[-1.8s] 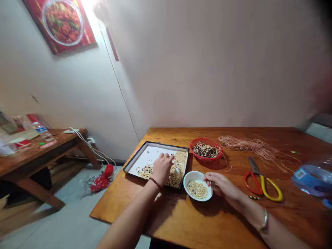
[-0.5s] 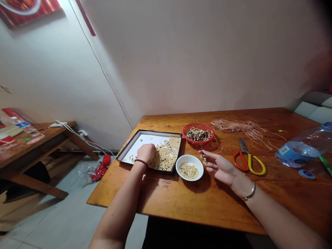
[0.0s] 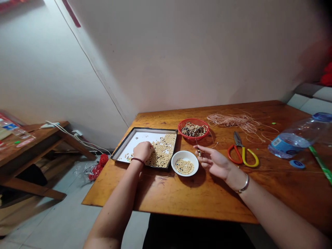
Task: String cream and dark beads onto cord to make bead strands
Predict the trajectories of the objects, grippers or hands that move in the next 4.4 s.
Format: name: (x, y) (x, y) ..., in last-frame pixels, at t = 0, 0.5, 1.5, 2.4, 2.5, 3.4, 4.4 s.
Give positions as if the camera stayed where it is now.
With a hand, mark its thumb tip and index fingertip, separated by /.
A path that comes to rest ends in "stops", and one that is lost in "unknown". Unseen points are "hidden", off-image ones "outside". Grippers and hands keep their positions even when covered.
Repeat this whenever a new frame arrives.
cord strung with cream and dark beads: (199, 153) (199, 156) (188, 159) (187, 160) (186, 160) (188, 161) (199, 157)
left hand: (152, 149)/(151, 151) (160, 145)/(161, 146) (182, 158)/(181, 157) (183, 159)/(183, 159) (183, 161)/(184, 160) (180, 159)/(186, 161) (148, 144)/(150, 146)
right hand: (198, 148)/(195, 147) (196, 149)/(194, 151) (189, 157)/(187, 163) (188, 159)/(185, 164) (187, 159)/(184, 163) (188, 156)/(188, 166) (195, 154)/(195, 156)

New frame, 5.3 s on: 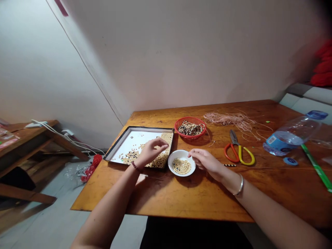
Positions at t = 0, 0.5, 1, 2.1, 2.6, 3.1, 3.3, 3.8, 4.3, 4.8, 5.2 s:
cord strung with cream and dark beads: (193, 157) (187, 159) (185, 160) (185, 161) (185, 161) (187, 159) (186, 161) (191, 157) (197, 155) (195, 157) (194, 157)
left hand: (168, 146)/(167, 146) (179, 159)/(177, 154) (180, 161)/(177, 156) (181, 161)/(179, 159) (183, 161)/(182, 162) (178, 160)/(185, 159) (181, 162)/(180, 155) (147, 146)/(147, 148) (147, 146)/(147, 148) (144, 146)/(145, 147) (149, 148)/(148, 149)
right hand: (188, 153)/(189, 157) (187, 157)/(186, 163) (186, 159)/(186, 165) (185, 159)/(186, 164) (187, 157)/(185, 164) (187, 159)/(184, 161) (184, 160)/(185, 165) (188, 155)/(189, 160) (194, 144)/(190, 153) (189, 152)/(192, 155) (190, 152)/(192, 155)

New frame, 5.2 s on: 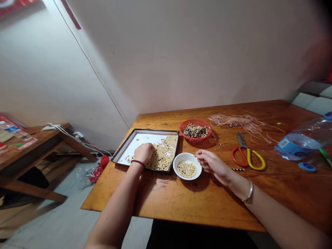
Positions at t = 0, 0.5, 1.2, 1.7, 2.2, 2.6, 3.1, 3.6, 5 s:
cord strung with cream and dark beads: (200, 160) (198, 159) (194, 163) stops
left hand: (155, 150)/(154, 151) (164, 148)/(164, 149) (184, 162)/(184, 162) (185, 163)/(185, 163) (185, 164)/(185, 163) (184, 164)/(184, 163) (184, 164)/(185, 163) (185, 166)/(184, 164) (187, 166)/(186, 164)
right hand: (196, 155)/(198, 158) (194, 155)/(196, 158) (191, 163)/(193, 165) stops

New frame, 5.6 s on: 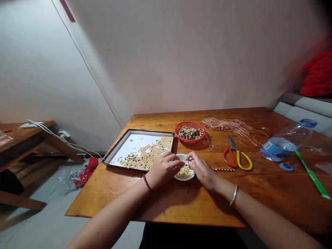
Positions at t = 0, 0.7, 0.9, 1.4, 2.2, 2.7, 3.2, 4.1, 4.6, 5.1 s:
cord strung with cream and dark beads: (187, 162) (188, 162) (189, 161) (188, 161) (188, 162) (185, 163) (184, 163) (184, 156) (184, 156) (189, 160)
left hand: (182, 167)/(184, 166) (182, 160)/(181, 162) (180, 157)/(178, 159) (181, 160)/(180, 161) (188, 175)/(186, 174) (184, 166)/(183, 167) (182, 165)/(180, 166) (179, 160)/(179, 159) (178, 159)/(177, 160) (183, 164)/(182, 166)
right hand: (189, 161)/(187, 162) (188, 160)/(188, 160) (191, 154)/(189, 156) (188, 159)/(189, 158) (186, 160)/(187, 161) (187, 162)/(184, 162) (185, 161)/(185, 164) (193, 151)/(193, 154) stops

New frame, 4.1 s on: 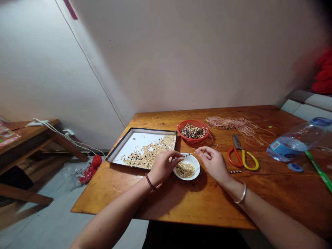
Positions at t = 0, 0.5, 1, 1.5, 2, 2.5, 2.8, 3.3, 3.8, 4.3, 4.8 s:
cord strung with cream and dark beads: (188, 155) (188, 155) (193, 160) (192, 158) (190, 160) (191, 158) (191, 158) (190, 158) (188, 158) (189, 157) (190, 156)
left hand: (183, 159)/(182, 158) (181, 158)/(180, 159) (187, 163)/(185, 165) (184, 160)/(182, 164) (186, 162)/(183, 166) (184, 160)/(182, 165) (184, 159)/(182, 165) (184, 160)/(182, 164) (184, 161)/(181, 165) (183, 160)/(181, 161) (182, 161)/(181, 162)

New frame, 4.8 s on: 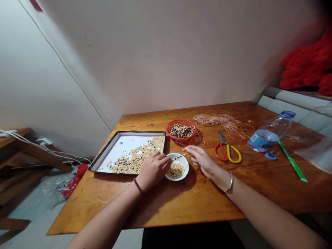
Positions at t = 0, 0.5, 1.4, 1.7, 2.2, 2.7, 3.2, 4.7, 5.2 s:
cord strung with cream and dark beads: (179, 157) (180, 160) (179, 161) (176, 158) (175, 157) (176, 159) (182, 159) (185, 160) (194, 155)
left hand: (171, 163)/(170, 163) (173, 164)/(170, 167) (172, 165)/(171, 167) (168, 162)/(167, 163) (165, 159)/(165, 160) (166, 159)/(167, 159) (167, 161)/(173, 158) stops
right hand: (185, 149)/(183, 151) (184, 152)/(181, 154) (190, 149)/(191, 151) (185, 155)/(188, 150) (181, 157)/(181, 160) (182, 159)/(179, 154) (181, 160)/(179, 159) (180, 161)/(179, 162) (191, 156)/(190, 157)

